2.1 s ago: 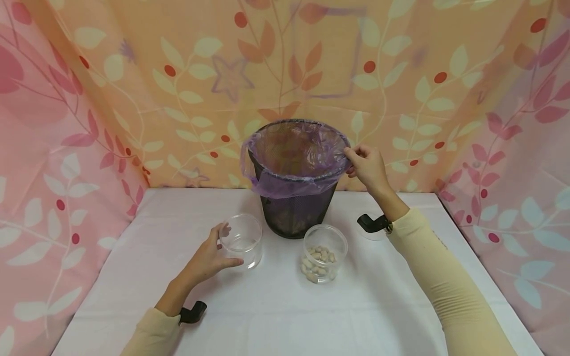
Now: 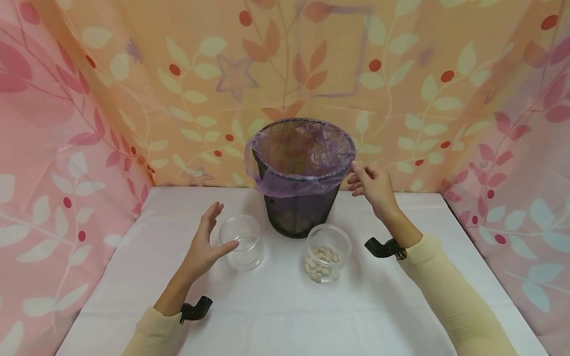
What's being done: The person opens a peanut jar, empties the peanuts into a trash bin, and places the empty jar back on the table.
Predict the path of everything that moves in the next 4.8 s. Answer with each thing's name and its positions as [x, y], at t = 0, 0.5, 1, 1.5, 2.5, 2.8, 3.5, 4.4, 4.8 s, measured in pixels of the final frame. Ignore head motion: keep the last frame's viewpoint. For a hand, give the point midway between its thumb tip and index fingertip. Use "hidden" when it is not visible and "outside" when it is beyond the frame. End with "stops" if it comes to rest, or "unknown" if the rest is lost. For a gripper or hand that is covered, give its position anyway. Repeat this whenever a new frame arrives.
clear plastic peanut jar: [327, 253] [327, 253] [327, 253] [327, 254] [326, 255] [323, 257] [318, 254] [309, 250] [309, 253]
clear round jar lid: [329, 244] [329, 244] [329, 244] [329, 245] [327, 246] [325, 248] [319, 244] [310, 238] [312, 241]
left hand: [226, 223] [252, 217] [303, 240] [315, 248] [320, 252] [319, 253] [312, 250] [303, 248] [305, 253]
right hand: [350, 167] [349, 203] [343, 231] [335, 247] [331, 252] [328, 253] [323, 251] [315, 246] [324, 238]

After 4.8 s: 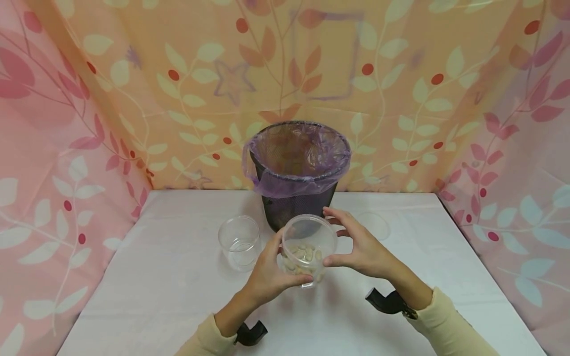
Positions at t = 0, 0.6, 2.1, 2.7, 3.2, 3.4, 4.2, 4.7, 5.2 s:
right hand: [321, 236] [304, 238] [297, 242] [299, 253] [301, 238] [299, 245] [295, 238] [303, 253] [295, 240]

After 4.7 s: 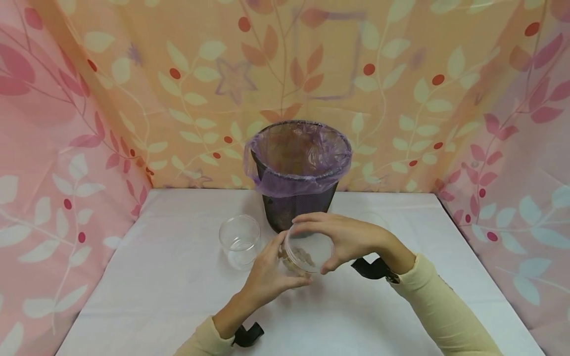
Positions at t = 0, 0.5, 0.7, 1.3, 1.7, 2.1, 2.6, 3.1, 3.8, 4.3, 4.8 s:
clear round jar lid: [311, 247] [308, 237] [309, 238] [310, 241] [318, 240] [339, 232] [355, 230] [361, 233] [368, 239] [364, 254] [363, 262]
left hand: [301, 256] [299, 252] [299, 252] [301, 254] [295, 255] [290, 250] stops
right hand: [305, 252] [296, 240] [296, 241] [301, 245] [310, 248] [329, 237] [346, 232] [354, 234] [361, 239] [359, 251] [357, 260]

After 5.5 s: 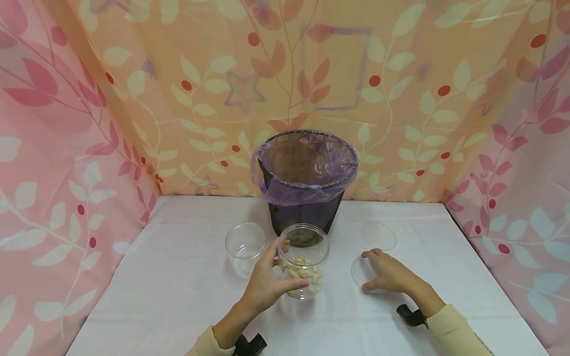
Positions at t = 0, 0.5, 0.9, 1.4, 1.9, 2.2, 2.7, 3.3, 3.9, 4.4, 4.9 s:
right hand: [362, 275] [361, 276] [361, 277] [367, 246] [379, 229] [384, 215] [387, 191] [372, 169] [354, 160] stops

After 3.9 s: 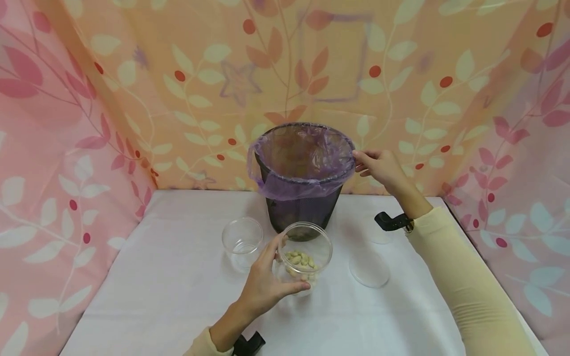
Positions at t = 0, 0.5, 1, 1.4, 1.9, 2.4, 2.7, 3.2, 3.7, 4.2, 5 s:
clear plastic peanut jar: [303, 257] [303, 257] [302, 258] [298, 259] [274, 227] [236, 170] [224, 144] [224, 116] [233, 117] [240, 117] [249, 123]
left hand: [297, 260] [298, 260] [296, 260] [291, 258] [265, 225] [226, 164] [217, 150] [220, 116] [227, 116] [238, 119] [254, 129]

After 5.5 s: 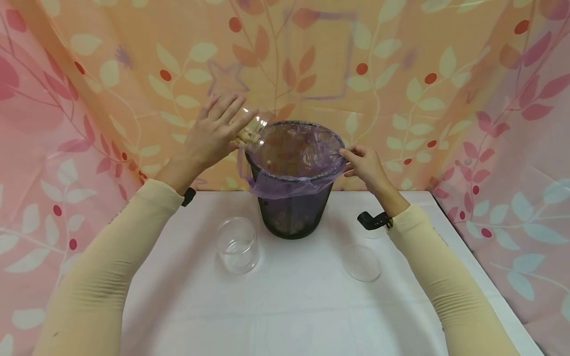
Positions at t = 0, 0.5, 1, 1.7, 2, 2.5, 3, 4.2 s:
clear plastic peanut jar: [239, 121] [243, 122] [248, 124] [242, 119] [250, 123] [250, 124] [247, 122] [241, 122]

